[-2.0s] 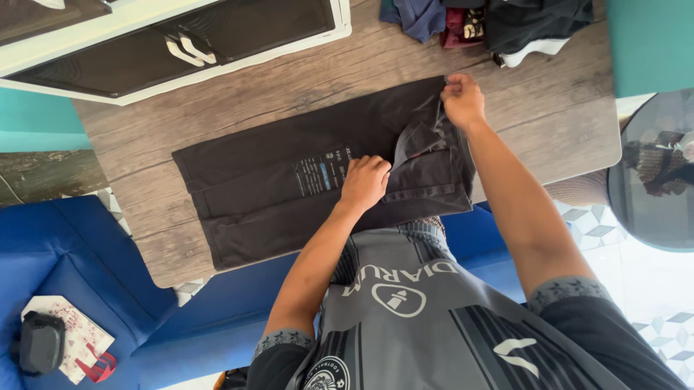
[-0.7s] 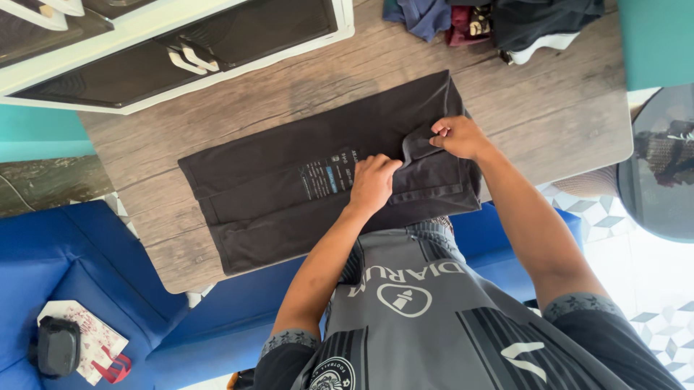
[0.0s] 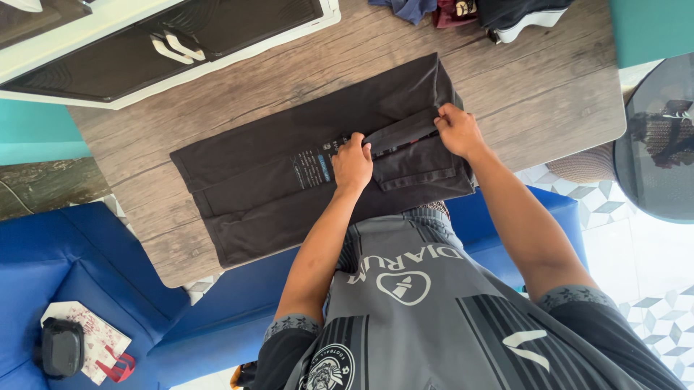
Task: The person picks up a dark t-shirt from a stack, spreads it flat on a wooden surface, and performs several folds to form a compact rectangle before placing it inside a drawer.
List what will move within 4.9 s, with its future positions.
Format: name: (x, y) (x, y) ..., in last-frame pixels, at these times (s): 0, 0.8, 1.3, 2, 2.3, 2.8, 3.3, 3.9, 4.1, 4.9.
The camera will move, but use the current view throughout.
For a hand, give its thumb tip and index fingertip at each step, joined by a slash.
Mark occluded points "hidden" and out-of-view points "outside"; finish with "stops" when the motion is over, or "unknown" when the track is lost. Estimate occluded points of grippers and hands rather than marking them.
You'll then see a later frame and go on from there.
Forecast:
dark printed t-shirt: (327, 168) (327, 170) (327, 168) (339, 169) (339, 169) (339, 169) (339, 169) (339, 169) (339, 169) (306, 180)
left hand: (369, 144)/(362, 139) (367, 135)/(363, 128) (366, 133)/(358, 122) (394, 155)/(387, 123) (317, 185)/(295, 162) (265, 255)/(244, 244) (244, 255)/(222, 247) (192, 178)/(174, 160) (196, 174)/(184, 157) (170, 169)/(159, 154)
right hand: (437, 120)/(441, 119) (436, 106)/(440, 105) (437, 101)/(439, 97) (399, 147)/(403, 116) (407, 140)/(412, 108) (428, 149)/(439, 119) (385, 176)/(391, 153) (256, 273)/(252, 257) (232, 288)/(227, 269) (213, 280)/(198, 275)

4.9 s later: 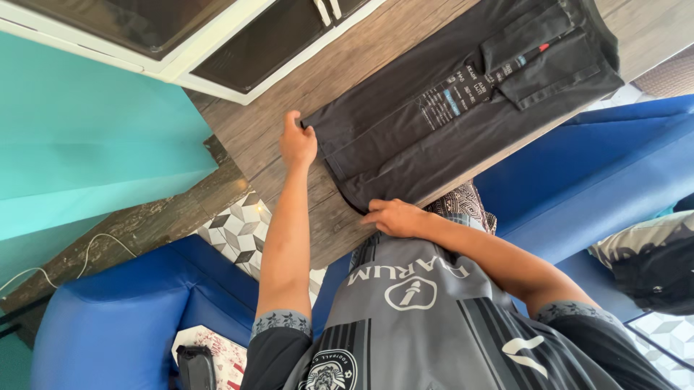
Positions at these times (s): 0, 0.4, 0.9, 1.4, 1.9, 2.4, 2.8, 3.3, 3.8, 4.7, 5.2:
dark printed t-shirt: (461, 97) (481, 92) (478, 96) (478, 96) (477, 96) (472, 97) (413, 121) (428, 116) (422, 118) (421, 118) (424, 125)
left hand: (309, 129)/(298, 116) (355, 90)/(352, 82) (357, 97)/(354, 80) (358, 89)/(357, 83) (348, 105)/(337, 95) (338, 116)/(324, 109) (284, 122)/(271, 118) (342, 84)/(340, 84) (350, 86)/(347, 81) (332, 110)/(326, 96) (331, 123)/(326, 105)
right hand: (378, 225)/(362, 222) (417, 207)/(409, 203) (436, 192)/(447, 181) (438, 191)/(452, 180) (414, 201)/(417, 191) (406, 217)/(410, 212) (359, 235)/(365, 233) (402, 207)/(411, 211) (407, 203)/(419, 204) (419, 189)/(429, 190) (416, 179)/(433, 141)

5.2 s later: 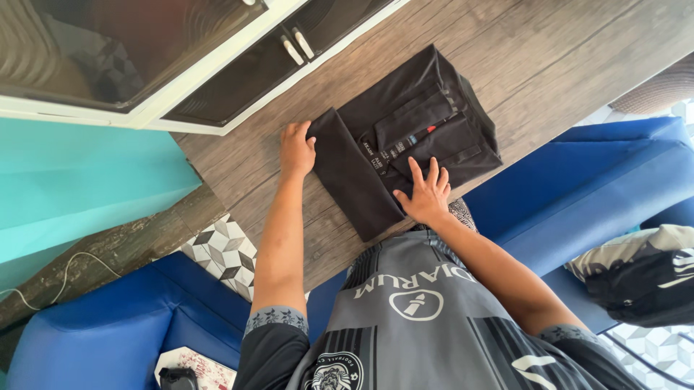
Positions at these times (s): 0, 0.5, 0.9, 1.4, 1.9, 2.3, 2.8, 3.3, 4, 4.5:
dark printed t-shirt: (403, 143) (428, 116) (434, 103) (439, 107) (436, 110) (442, 109) (441, 109) (449, 115) (432, 95) (434, 95)
left hand: (314, 140)/(309, 122) (356, 175)/(346, 164) (420, 206)/(405, 198) (411, 198)/(400, 196) (413, 199)/(405, 198) (424, 204)/(416, 199) (426, 215)/(423, 203) (413, 202)/(411, 197) (380, 145)/(374, 147) (380, 142)/(380, 148)
right hand: (396, 195)/(412, 158) (428, 142)/(438, 113) (455, 126)/(448, 99) (463, 124)/(455, 97) (523, 133)/(528, 125) (533, 136)/(539, 126) (540, 156)/(529, 140) (540, 136)/(532, 130) (500, 70)/(499, 74) (500, 62)/(501, 70)

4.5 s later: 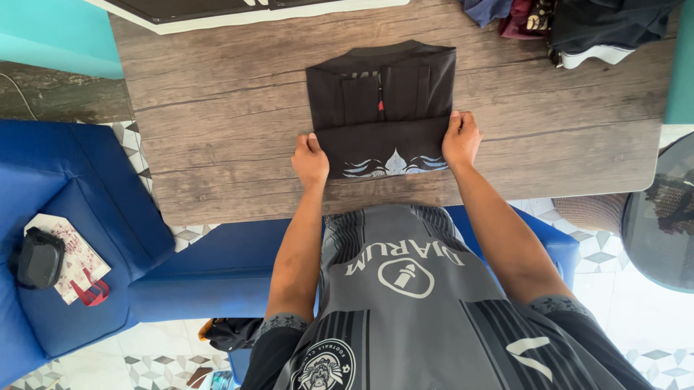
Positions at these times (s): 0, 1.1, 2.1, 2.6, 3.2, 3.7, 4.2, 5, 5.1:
dark printed t-shirt: (382, 113) (383, 115) (382, 122) (382, 122) (379, 147) (383, 162) (385, 154) (387, 133) (387, 129)
left hand: (313, 134)/(313, 140) (317, 142)/(307, 135) (371, 178)/(359, 143) (363, 195)/(351, 144) (328, 208)/(349, 168) (325, 195)/(334, 183) (326, 162)/(322, 154) (318, 123)/(307, 120) (318, 117)/(307, 115)
right hand: (455, 111)/(454, 119) (453, 119)/(458, 119) (398, 170)/(405, 138) (408, 196)/(414, 142) (430, 197)/(414, 165) (438, 186)/(433, 179) (447, 155)/(442, 145) (456, 104)/(460, 93) (457, 97)/(458, 90)

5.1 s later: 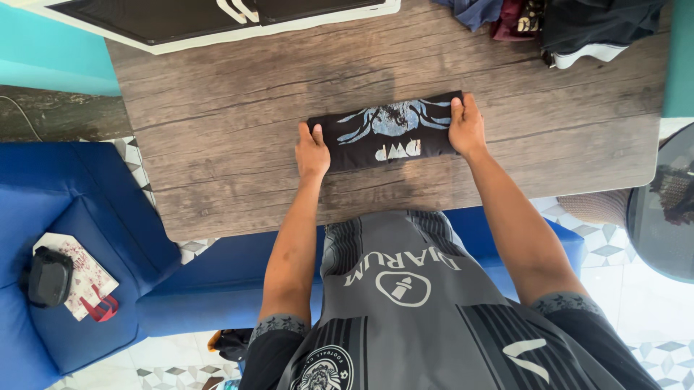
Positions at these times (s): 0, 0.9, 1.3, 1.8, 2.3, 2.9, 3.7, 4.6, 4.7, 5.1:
dark printed t-shirt: (387, 132) (388, 130) (384, 138) (386, 143) (387, 132) (392, 142) (381, 163) (270, 267) stops
left hand: (318, 124)/(307, 121) (343, 135)/(323, 113) (337, 180)/(346, 164) (332, 170)/(327, 158) (314, 129)/(312, 134) (369, 151)/(361, 125) (309, 208)/(289, 192) (238, 149)/(198, 123) (195, 101)/(135, 53) (171, 141)/(112, 111)
right hand: (455, 98)/(457, 91) (445, 128)/(456, 106) (442, 170)/(440, 155) (453, 153)/(457, 145) (457, 109)/(461, 114) (419, 141)/(421, 117) (400, 193)/(412, 166) (311, 148)/(307, 117) (258, 110)/(229, 60) (251, 114)/(266, 58)

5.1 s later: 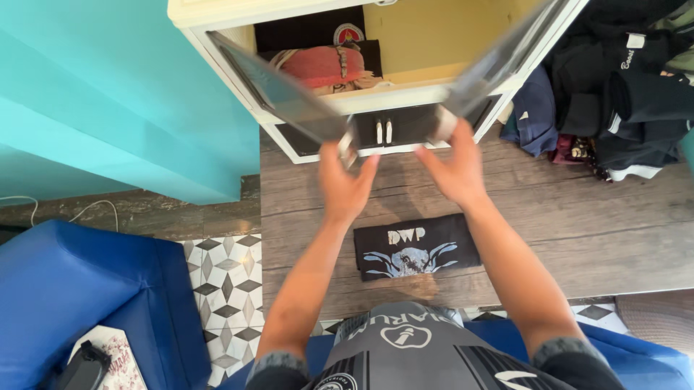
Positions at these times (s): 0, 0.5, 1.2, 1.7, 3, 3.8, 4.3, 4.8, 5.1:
dark printed t-shirt: (416, 247) (416, 247) (417, 251) (412, 245) (444, 54) hidden hidden (445, 44) (454, 18)
translucent grey cabinet door: (280, 95) (217, 123) (227, 131) stops
translucent grey cabinet door: (501, 65) (611, 98) (619, 100) stops
left hand: (374, 159)/(347, 140) (229, 208)/(202, 196) (376, 248)/(367, 243) (372, 240)/(362, 233) (391, 31)/(382, 25) (400, 29)/(391, 27) (397, 31)/(391, 27) (404, 37)/(401, 28) (412, 102)/(410, 76)
right hand: (419, 150)/(438, 119) (594, 192)/(638, 175) (463, 233)/(477, 234) (458, 233)/(459, 225) outside (476, 9)/(480, 2) (475, 13)/(481, 3) (475, 15)/(481, 1) (474, 129)/(475, 111)

